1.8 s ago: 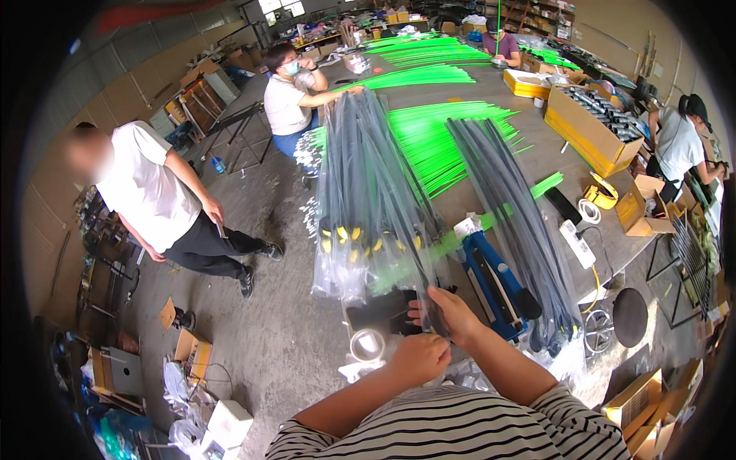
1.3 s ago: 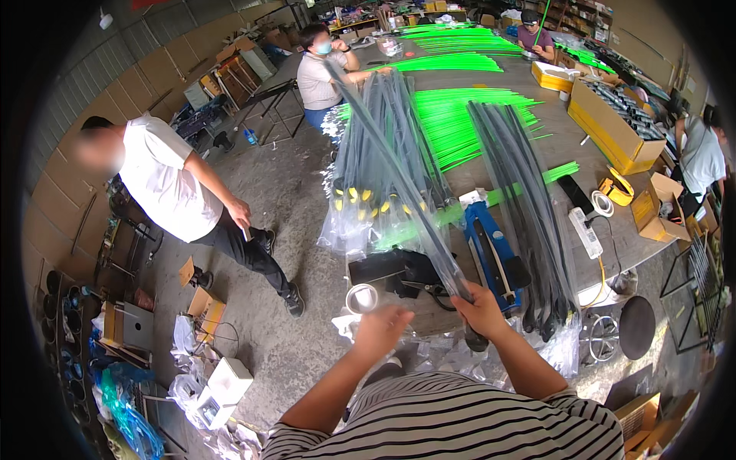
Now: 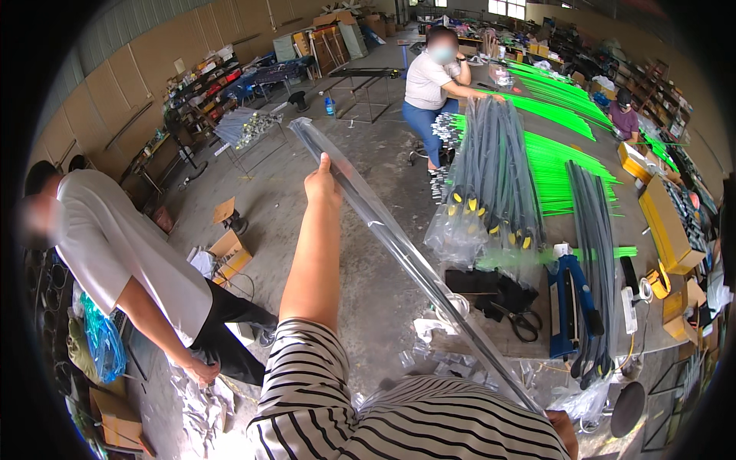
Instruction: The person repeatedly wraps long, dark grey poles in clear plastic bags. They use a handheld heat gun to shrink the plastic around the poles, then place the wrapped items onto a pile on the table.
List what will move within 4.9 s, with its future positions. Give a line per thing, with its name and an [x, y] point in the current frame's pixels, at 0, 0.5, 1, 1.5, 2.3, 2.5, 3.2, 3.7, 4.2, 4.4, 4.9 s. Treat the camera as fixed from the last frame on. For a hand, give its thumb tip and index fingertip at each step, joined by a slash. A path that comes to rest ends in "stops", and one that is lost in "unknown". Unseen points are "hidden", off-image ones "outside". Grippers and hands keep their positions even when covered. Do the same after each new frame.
dark grey pole in clear plastic sleeve: [408, 259] [419, 277] [419, 280] [436, 279] [455, 284] [469, 283] [463, 282] [474, 283] [463, 279] [470, 279] [487, 295]
left hand: [321, 154]/[337, 161] [311, 160]/[315, 154] [305, 155]/[313, 161] [366, 199]/[373, 199] [444, 256]/[451, 255] [464, 275]/[470, 273] [469, 290]/[473, 281] [484, 305]/[487, 298] [413, 240]/[416, 240] [412, 234]/[416, 236] [469, 279]/[470, 276]
right hand: [536, 427]/[535, 422] [551, 425]/[552, 420] [560, 426]/[562, 420] [557, 429]/[556, 422] [540, 382]/[544, 369] [518, 341]/[526, 328] [506, 318]/[510, 319] [508, 298]/[511, 300] [553, 369]/[541, 357] [572, 372]/[566, 367] [571, 373]/[570, 368]

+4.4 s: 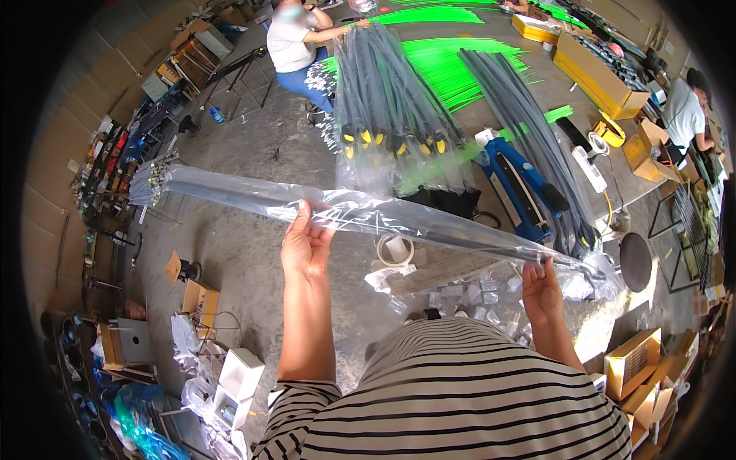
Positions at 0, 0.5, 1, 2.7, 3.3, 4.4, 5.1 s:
dark grey pole in clear plastic sleeve: [385, 217] [412, 225] [430, 242] [403, 246] [450, 229] [445, 237] [426, 260]
left hand: [301, 204]/[309, 202] [383, 217]/[383, 214] [296, 216]/[304, 212] [277, 241]/[281, 238] [298, 237]/[300, 231] [344, 241]/[349, 236] [336, 254]/[339, 251]
right hand: [553, 261]/[544, 258] [551, 264]/[548, 258] [532, 267]/[524, 254] [635, 241]/[629, 234] [525, 213]/[517, 210] [525, 237]/[511, 236] [569, 235]/[562, 245]

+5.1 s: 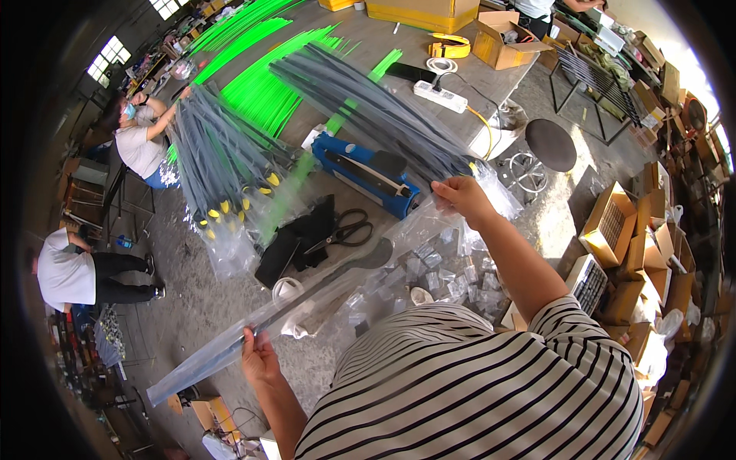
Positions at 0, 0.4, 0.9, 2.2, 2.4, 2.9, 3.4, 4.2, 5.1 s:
dark grey pole in clear plastic sleeve: [305, 299] [314, 286] [308, 275] [307, 279] [308, 279] [311, 278] [311, 275] [300, 280] [409, 79]
left hand: [243, 332]/[245, 328] [262, 332]/[265, 329] [279, 312]/[280, 310] [286, 307]/[286, 305] [286, 308]/[287, 306] [289, 310]/[290, 307] [288, 309]/[291, 305] [269, 318]/[274, 312] [309, 305]/[314, 298]
right hand: [434, 184]/[437, 197] [414, 164]/[420, 164] [390, 138]/[397, 138] [415, 177]/[406, 148] [426, 185]/[407, 168] [427, 193]/[410, 182] [428, 194]/[413, 189] [439, 225]/[421, 210] [491, 145]/[492, 138]

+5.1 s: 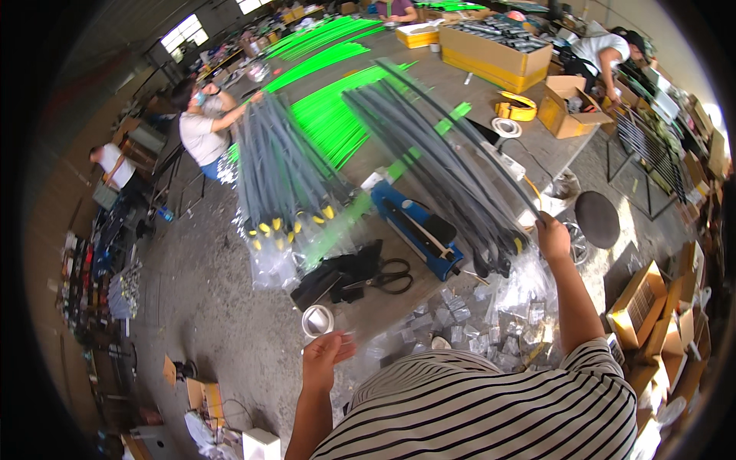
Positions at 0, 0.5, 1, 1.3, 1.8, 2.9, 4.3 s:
dark grey pole in clear plastic sleeve: [474, 140] [442, 172] stops
dark grey pole in clear plastic sleeve: hidden [306, 158] [292, 157] [287, 177] [280, 236] [283, 323] [309, 324]
left hand: [336, 338]/[343, 333] [316, 385]/[320, 380] [311, 426]/[318, 418] [299, 399]/[304, 394] [265, 279]/[280, 272] [214, 324]/[219, 319] [237, 338]/[241, 332]
right hand: [538, 222]/[541, 214] [367, 168]/[373, 154] [326, 216]/[338, 201] [328, 207]/[329, 212] [428, 322]/[428, 304] [443, 292]/[436, 292] [461, 255]/[455, 262]

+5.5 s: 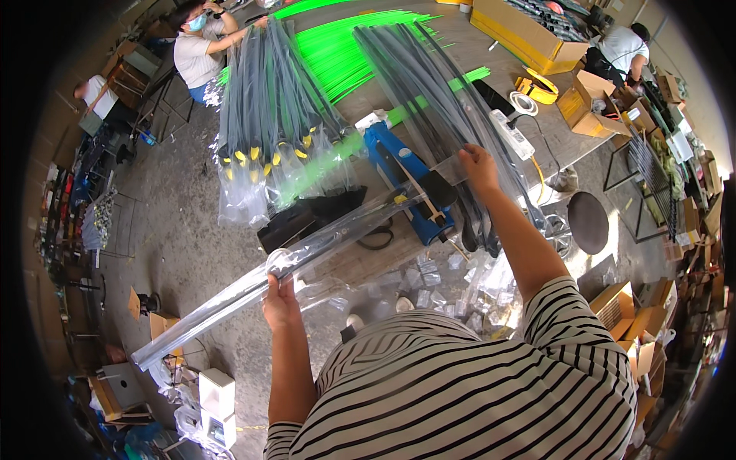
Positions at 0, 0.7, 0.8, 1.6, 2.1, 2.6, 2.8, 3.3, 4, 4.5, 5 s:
dark grey pole in clear plastic sleeve: [308, 251] [310, 253] [309, 254] [312, 257] [314, 254] [314, 255] [315, 254] [304, 255] [397, 105] [489, 117] [476, 98]
right hand: [463, 153]/[466, 147] [421, 231]/[431, 188] [417, 231]/[427, 189] [459, 211]/[466, 176] [463, 229]/[451, 211] [461, 229]/[451, 219] [460, 230]/[450, 220] [466, 249]/[454, 228] [486, 261]/[486, 237] [524, 193]/[534, 183] [311, 110]/[327, 107]

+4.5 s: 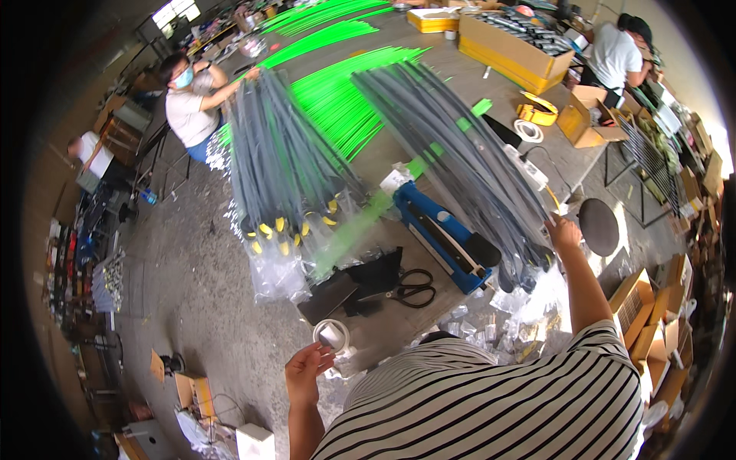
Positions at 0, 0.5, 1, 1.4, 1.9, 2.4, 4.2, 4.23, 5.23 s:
dark grey pole in clear plastic sleeve: [495, 144] [480, 129] stops
dark grey pole in clear plastic sleeve: hidden [314, 128] [308, 134] [281, 196] [249, 316] [332, 357] [359, 339] [359, 337] [350, 315]
right hand: [546, 223]/[554, 211] [334, 170]/[349, 164] [332, 164]/[333, 163] [433, 300]/[420, 277] [469, 368]/[451, 362] [522, 309]/[528, 287] [512, 252]/[509, 254] [510, 250]/[508, 251] [478, 243]/[486, 215]

